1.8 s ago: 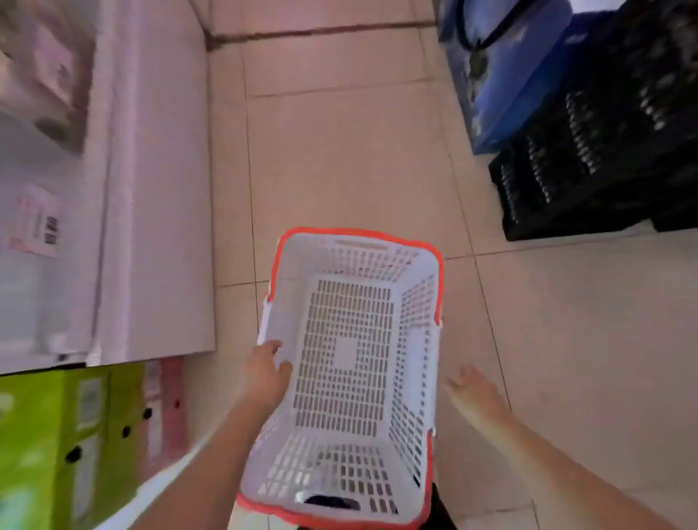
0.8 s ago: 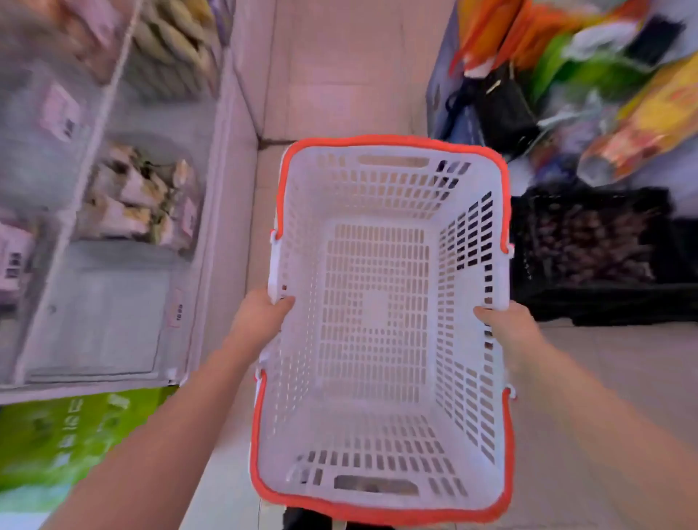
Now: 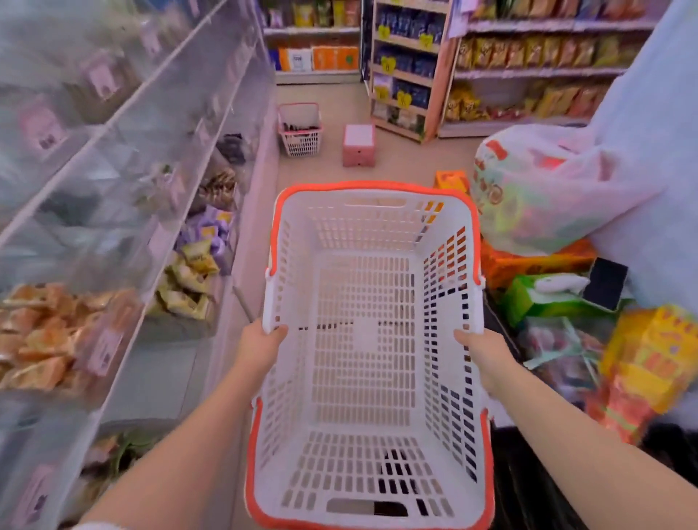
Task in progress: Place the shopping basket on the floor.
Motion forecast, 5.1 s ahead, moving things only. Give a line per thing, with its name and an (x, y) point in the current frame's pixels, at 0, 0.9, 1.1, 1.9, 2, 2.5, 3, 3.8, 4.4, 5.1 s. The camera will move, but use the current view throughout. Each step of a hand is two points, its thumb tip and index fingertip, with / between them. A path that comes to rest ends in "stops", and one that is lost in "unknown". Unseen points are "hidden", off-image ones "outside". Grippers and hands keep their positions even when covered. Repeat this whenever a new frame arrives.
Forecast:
white shopping basket with orange handles: (369, 348) (360, 172) (354, 153) (338, 98) (336, 90) (322, 90) (330, 136) (315, 170) (300, 180) (301, 185)
left hand: (283, 326)/(283, 325) (313, 126)/(313, 132) (313, 107)/(312, 112) (306, 61)/(305, 64) (304, 53)/(303, 55) (294, 53)/(292, 57) (322, 91)/(323, 98) (324, 140)/(321, 143) (324, 161)/(320, 161) (306, 85)/(305, 88)
right hand: (453, 334)/(454, 331) (406, 134)/(408, 140) (397, 116)/(399, 122) (364, 58)/(366, 64) (361, 52)/(363, 58) (342, 50)/(344, 55) (330, 95)/(332, 98) (318, 135)/(322, 141) (324, 154)/(323, 152) (317, 89)/(316, 91)

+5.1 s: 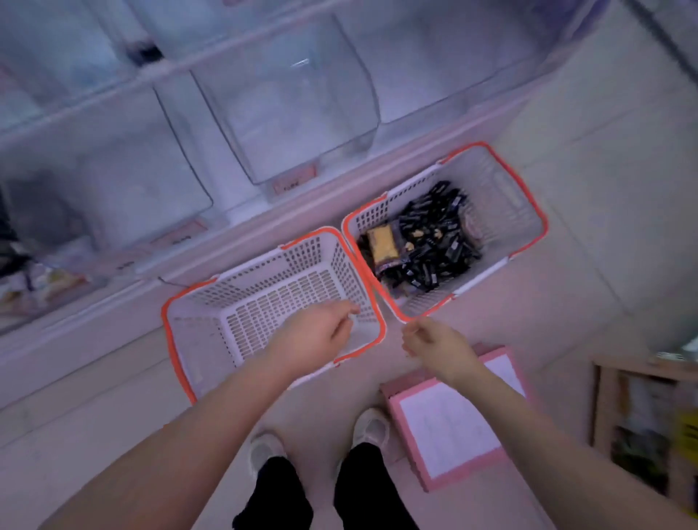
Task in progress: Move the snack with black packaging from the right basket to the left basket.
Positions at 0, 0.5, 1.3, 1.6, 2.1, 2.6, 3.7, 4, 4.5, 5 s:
handful of black snack packets: hidden hidden hidden hidden hidden (425, 268) (344, 264) (300, 311) (314, 322) (314, 322)
handful of black snack packets: hidden hidden hidden hidden hidden (457, 255) (401, 243) (356, 301) (359, 303) (363, 305)
left hand: (348, 315)/(360, 303) (396, 215)/(409, 211) (439, 256)/(436, 255) (428, 263)/(418, 256) (434, 255)/(432, 248) (446, 269)/(442, 262) (376, 266)/(373, 260) (327, 314)/(320, 316) (361, 285)/(356, 278) (405, 290)/(399, 287)
right hand: (404, 336)/(398, 333) (488, 249)/(483, 251) (465, 236)/(462, 237) (449, 257)/(430, 244) (453, 236)/(457, 231) (466, 257)/(455, 247) (397, 254)/(397, 244) (348, 300)/(351, 297) (382, 266)/(378, 264) (414, 248)/(402, 238)

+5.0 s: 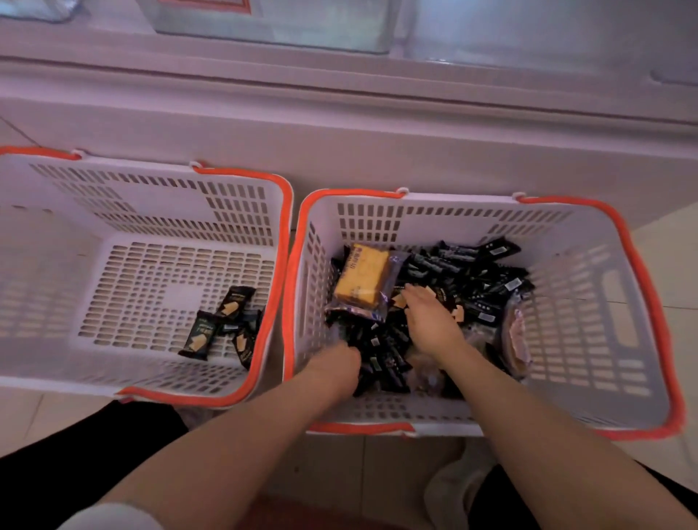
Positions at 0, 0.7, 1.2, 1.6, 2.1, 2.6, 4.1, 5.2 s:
handful of black snack packets: hidden (378, 361) (369, 372) (367, 353) (357, 340) (164, 311) hidden hidden
handful of black snack packets: hidden (417, 308) (429, 321) (409, 334) (396, 360) (232, 270) hidden hidden
handful of black snack packets: hidden hidden hidden hidden hidden hidden (389, 337) (410, 305)
handful of black snack packets: hidden hidden hidden hidden hidden hidden (364, 350) (382, 355)
left hand: (349, 365)/(348, 354) (382, 384)/(373, 359) (376, 372)/(353, 360) (376, 371)/(353, 347) (369, 335)/(358, 313) (156, 290)/(146, 294) (336, 351)/(339, 334) (381, 377)/(380, 352)
right hand: (407, 309)/(399, 284) (429, 294)/(427, 285) (428, 325)/(447, 303) (398, 345)/(413, 325) (397, 385)/(400, 353) (201, 275)/(204, 262) (396, 336)/(402, 326) (398, 304)/(404, 289)

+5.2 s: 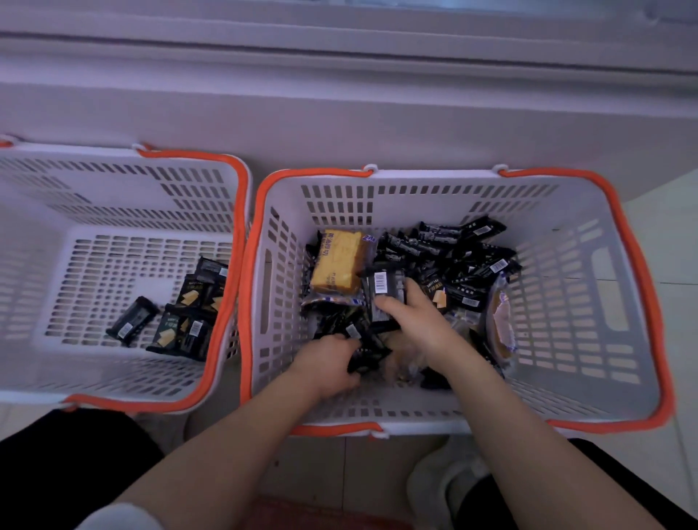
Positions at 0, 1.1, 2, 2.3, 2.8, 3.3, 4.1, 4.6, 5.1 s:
handful of black snack packets: (384, 295) (175, 344) hidden hidden hidden hidden hidden hidden hidden
handful of black snack packets: hidden hidden hidden (408, 253) (421, 254) (432, 261) (159, 298) (168, 307) hidden
left hand: (358, 371)/(358, 344) (306, 342)/(315, 313) (374, 347)/(381, 326) (423, 295)/(406, 257) (412, 261)/(412, 232) (402, 280)/(415, 245) (173, 307)/(152, 291) (256, 317)/(268, 303) (375, 321)/(381, 313)
right hand: (372, 294)/(378, 278) (388, 319)/(388, 314) (387, 303)/(388, 293) (421, 258)/(426, 234) (431, 263)/(435, 238) (448, 267)/(462, 253) (174, 327)/(190, 290) (369, 319)/(367, 311) (397, 301)/(383, 279)

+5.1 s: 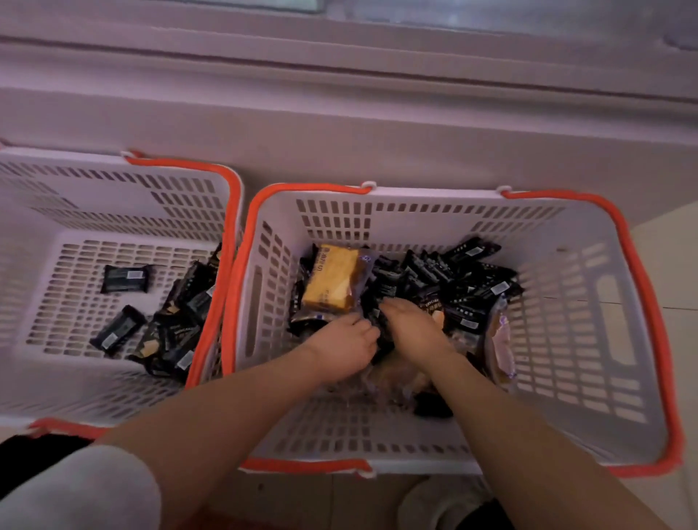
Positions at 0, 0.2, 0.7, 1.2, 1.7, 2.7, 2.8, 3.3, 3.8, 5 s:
handful of black snack packets: hidden hidden hidden hidden (390, 284) (391, 269) (377, 261) (100, 303) (112, 329) hidden
handful of black snack packets: hidden hidden hidden (432, 278) (435, 268) (427, 286) (426, 283) (188, 312) hidden hidden
left hand: (366, 342)/(373, 333) (376, 339)/(392, 320) (405, 364)/(407, 335) (395, 287)/(398, 255) (385, 313)/(397, 274) (405, 282)/(397, 247) (389, 271)/(379, 240) (118, 291)/(119, 287) (189, 324)/(196, 302) (343, 301)/(328, 274)
right hand: (390, 320)/(378, 296) (396, 314)/(392, 294) (432, 320)/(445, 302) (425, 303)/(440, 281) (423, 267)/(442, 262) (411, 299)/(431, 274) (398, 289)/(430, 263) (161, 316)/(160, 300) (265, 312)/(269, 291) (389, 284)/(393, 272)

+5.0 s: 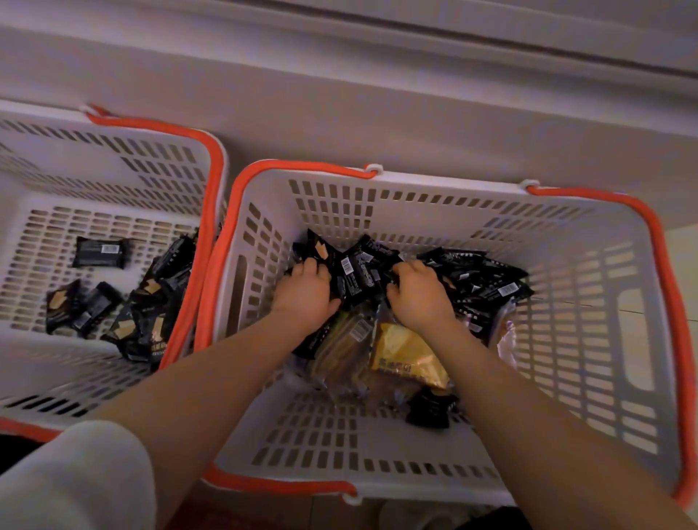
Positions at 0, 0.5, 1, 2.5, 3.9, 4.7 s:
handful of black snack packets: (365, 271) (377, 265) (365, 272) (396, 276) hidden hidden
handful of black snack packets: hidden (344, 270) (321, 278) (325, 286) hidden hidden
black snack packet: hidden hidden hidden hidden (327, 288) (362, 285)
left hand: (338, 294)/(324, 263) (381, 274)/(338, 264) (328, 288)/(312, 265) (305, 296)/(310, 271) (213, 302)/(231, 277) (332, 335)/(315, 302)
right hand: (390, 279)/(395, 265) (379, 285)/(389, 274) (358, 304)/(377, 273) (381, 275)/(395, 268) (343, 294)/(341, 285) (364, 280)/(376, 281)

